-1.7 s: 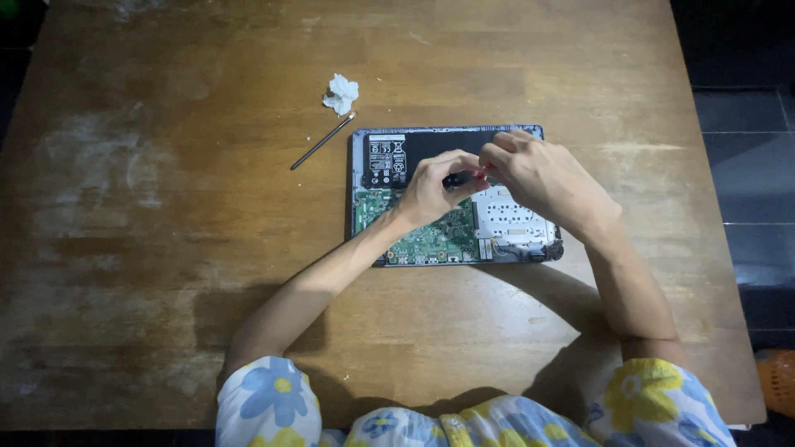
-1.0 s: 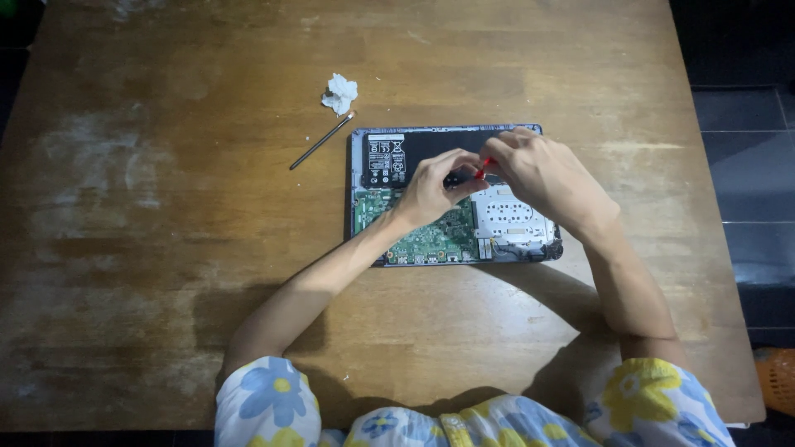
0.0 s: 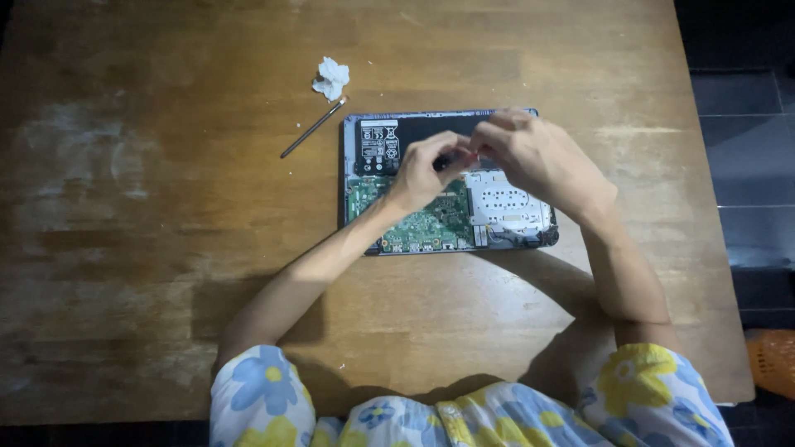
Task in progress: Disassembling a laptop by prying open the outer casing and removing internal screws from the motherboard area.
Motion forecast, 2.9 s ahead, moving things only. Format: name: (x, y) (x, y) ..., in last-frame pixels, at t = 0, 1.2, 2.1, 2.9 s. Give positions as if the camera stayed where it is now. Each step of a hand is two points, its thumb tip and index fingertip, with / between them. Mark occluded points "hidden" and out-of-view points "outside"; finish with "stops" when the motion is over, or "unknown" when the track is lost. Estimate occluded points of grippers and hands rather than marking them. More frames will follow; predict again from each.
red-handled screwdriver: (478, 150) (465, 138) (452, 158) (447, 158)
left hand: (478, 163)/(474, 159) (442, 140)/(445, 135) (438, 167)/(445, 162) (435, 167)/(440, 161)
right hand: (482, 151)/(479, 147) (471, 129)/(472, 128) (458, 152)/(455, 148) (454, 153)/(457, 153)

